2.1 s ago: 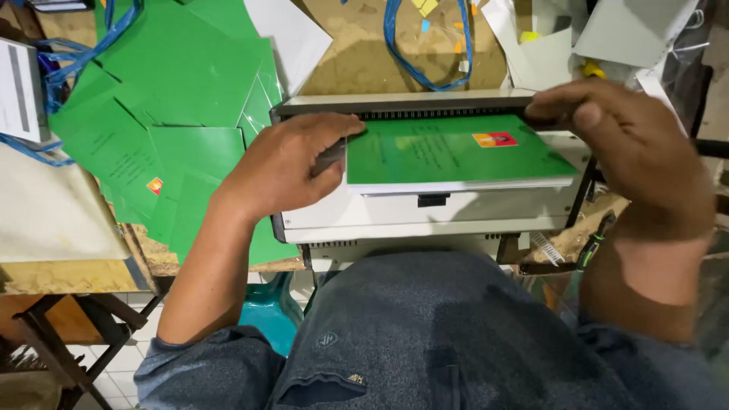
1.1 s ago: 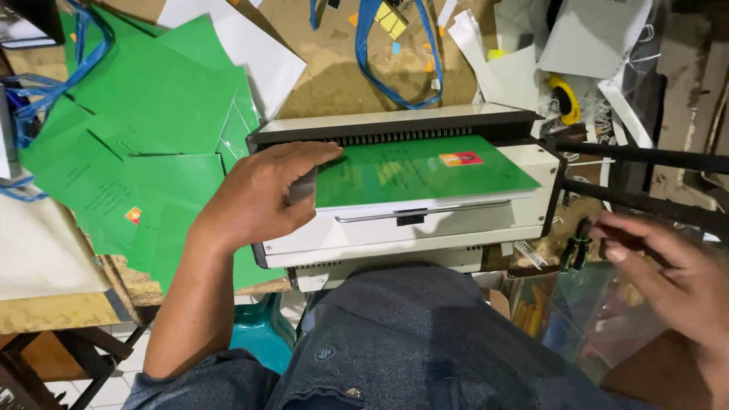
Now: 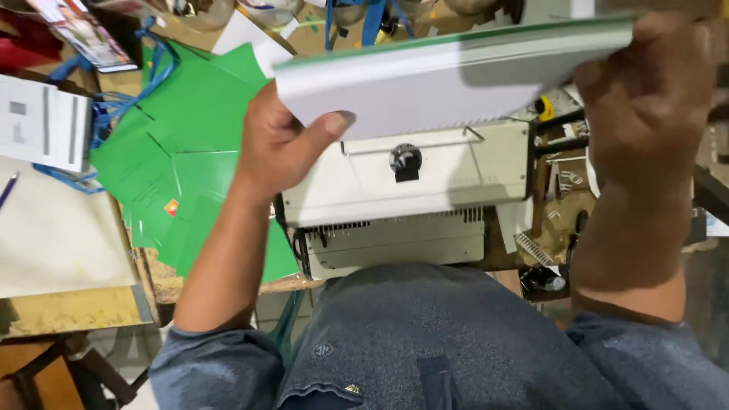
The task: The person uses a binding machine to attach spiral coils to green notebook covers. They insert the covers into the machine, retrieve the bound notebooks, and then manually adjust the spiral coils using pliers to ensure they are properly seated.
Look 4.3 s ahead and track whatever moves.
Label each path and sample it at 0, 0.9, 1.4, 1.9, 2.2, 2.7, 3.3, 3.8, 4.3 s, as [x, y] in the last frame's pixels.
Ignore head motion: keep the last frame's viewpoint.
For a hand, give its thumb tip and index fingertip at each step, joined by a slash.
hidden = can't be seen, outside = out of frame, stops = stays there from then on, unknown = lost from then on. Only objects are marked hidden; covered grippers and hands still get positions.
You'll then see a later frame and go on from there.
green spiral notebook: [450, 80] [425, 216] [344, 255] [303, 222] [308, 204] [300, 204] [300, 210] [302, 213] [294, 216]
left hand: [340, 120]/[337, 96] [390, 171]/[388, 145] [364, 238]/[363, 228] [348, 219]/[351, 213] [356, 203]/[362, 205] [315, 195]/[297, 183] [309, 188]/[307, 184] stops
right hand: [590, 61]/[612, 40] [490, 175]/[481, 150] [411, 205]/[388, 180] [354, 164]/[346, 143] [407, 158]/[419, 144] [402, 160]/[402, 145] [399, 160]/[399, 154] [404, 158]/[404, 155] [402, 166]/[401, 155]

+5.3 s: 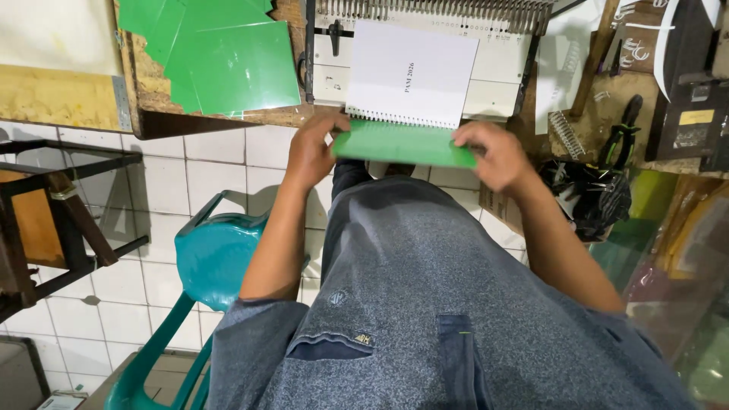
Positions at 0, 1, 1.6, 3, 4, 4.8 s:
punched green cover with photo: [406, 145] [440, 122] [573, 38] hidden hidden [422, 155]
punched plain green cover: hidden hidden [385, 103] [420, 52] [432, 71] hidden
left hand: [348, 136]/[352, 128] [369, 106]/[372, 108] [320, 99]/[329, 85] [343, 73]/[346, 54] [356, 86]/[358, 83] [359, 145]/[372, 140]
right hand: [460, 152]/[458, 141] [500, 122]/[503, 112] [618, 72]/[640, 43] [487, 87]/[488, 68] [489, 106]/[491, 93] [477, 150]/[474, 151]

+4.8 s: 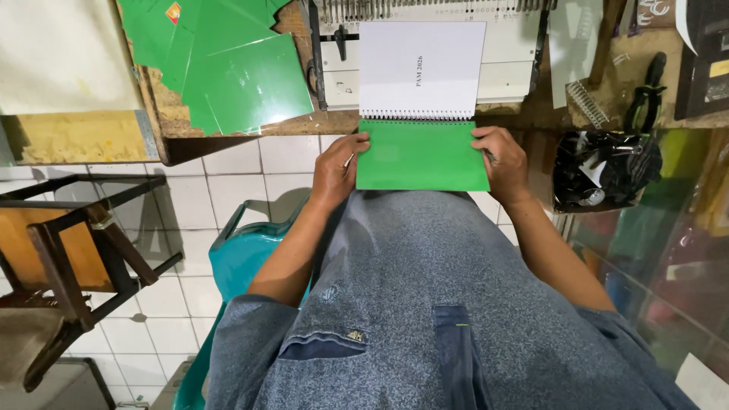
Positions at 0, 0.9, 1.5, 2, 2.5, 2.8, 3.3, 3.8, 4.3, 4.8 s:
green spiral notebook: [419, 71] [419, 71] [419, 71] [419, 71] [410, 73] [404, 73] [412, 96] [400, 111] [506, 157] [561, 325]
punched plain green cover: hidden hidden hidden [417, 105] [410, 71] [405, 69] hidden hidden hidden hidden
left hand: [359, 152]/[370, 146] [360, 147]/[368, 142] [360, 139]/[365, 135] [360, 115]/[358, 109] [349, 85]/[326, 60] [391, 123]/[397, 130] [398, 123]/[395, 133] [385, 122]/[375, 128] [407, 165]/[412, 169] [466, 200]/[498, 210]
right hand: [477, 145]/[473, 146] [474, 143]/[474, 144] [473, 139]/[473, 137] [461, 111]/[464, 109] [468, 93]/[470, 76] [469, 91]/[472, 77] [475, 114]/[473, 116] [456, 137]/[455, 131] [652, 119]/[658, 102] [650, 238]/[642, 227]

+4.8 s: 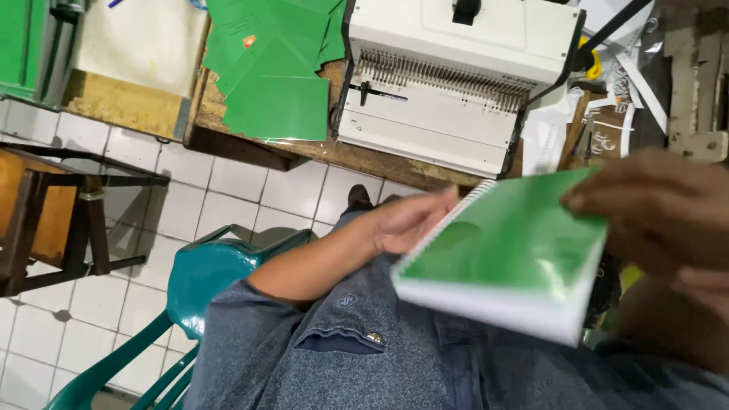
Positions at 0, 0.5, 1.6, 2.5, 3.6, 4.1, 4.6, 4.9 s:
green spiral notebook: [507, 245] [560, 103] [573, 50] [557, 113] [557, 98] [533, 83] [552, 72] [552, 76]
black binding machine lever: [615, 23] [615, 23] [615, 23] [615, 23] [615, 23] [615, 23] [659, 171] [674, 125]
left hand: [453, 195]/[478, 211] [444, 142]/[435, 29] [460, 63]/[463, 53] [409, 136]/[444, 114] [404, 131]/[448, 103] [400, 131]/[434, 111] [409, 134]/[443, 119] [409, 137]/[440, 121]
right hand: [587, 220]/[580, 207] [607, 121]/[629, 100] [592, 120]/[602, 102] [550, 181]/[537, 150] [624, 311]/[606, 270] unknown

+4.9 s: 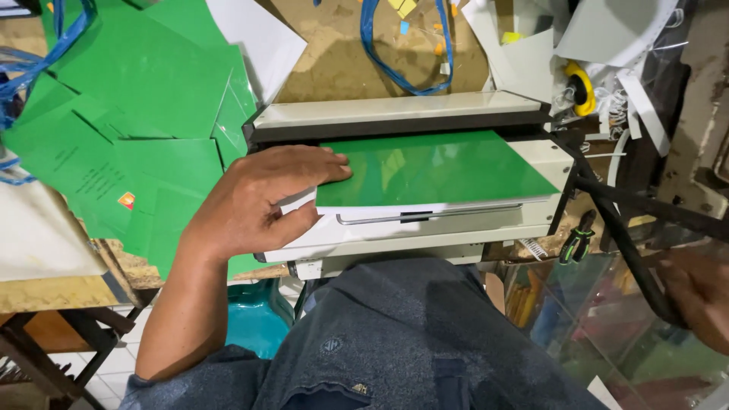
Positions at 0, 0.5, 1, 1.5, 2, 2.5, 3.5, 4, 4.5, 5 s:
green spiral notebook: [431, 172] [432, 174] [430, 177] [424, 119] [534, 221] [484, 214] [76, 227] outside outside outside
black binding machine lever: [624, 239] [583, 245] [569, 238] outside outside outside hidden hidden hidden hidden
left hand: [313, 209]/[342, 174] [310, 210]/[339, 177] [309, 214]/[334, 179] [339, 133]/[351, 85] [477, 347]/[511, 345] [468, 313]/[511, 301] [21, 357]/outside outside outside outside
right hand: [665, 266]/[645, 272] [604, 278]/[603, 268] [582, 267]/[579, 258] [708, 252]/[682, 199] [547, 248]/[534, 177] [509, 237]/[496, 200] [117, 257]/[98, 217] [62, 211]/[50, 176] outside outside

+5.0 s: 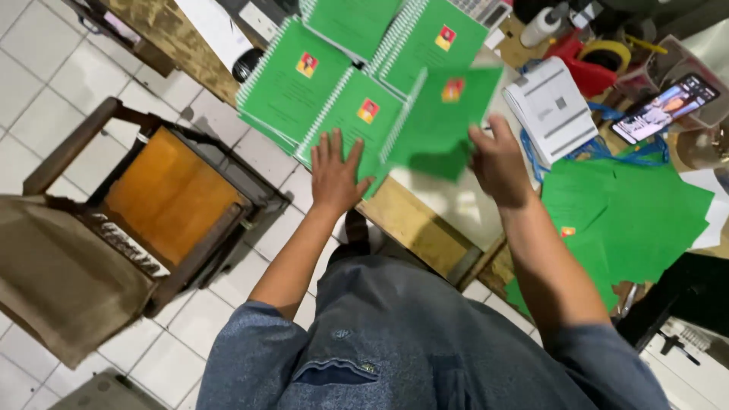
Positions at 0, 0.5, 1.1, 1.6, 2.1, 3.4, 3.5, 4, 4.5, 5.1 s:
green spiral notebook: [442, 120] [365, 137] [353, 135] stops
loose green cover with photo: [572, 211] [572, 211] [572, 211] [572, 211] [621, 227] [665, 199] [687, 236] hidden hidden hidden
loose plain green cover: outside outside outside outside [634, 322] outside outside outside outside outside
left hand: [372, 179]/[360, 141] [365, 179]/[360, 141] [471, 253]/[493, 223] [504, 260]/[507, 236] [548, 202]/[552, 167] [552, 163]/[562, 152] [556, 187]/[562, 169] [604, 268]/[587, 239] [629, 289]/[632, 282] [627, 275]/[638, 267]
right hand: [475, 128]/[477, 118] [412, 120]/[412, 114] [501, 317]/[506, 307] [547, 329]/[562, 309] [542, 337]/[560, 315] [621, 326]/[630, 319] [628, 332]/[640, 318] [643, 312]/[665, 301] [652, 339]/[667, 320] [673, 348]/[681, 344]

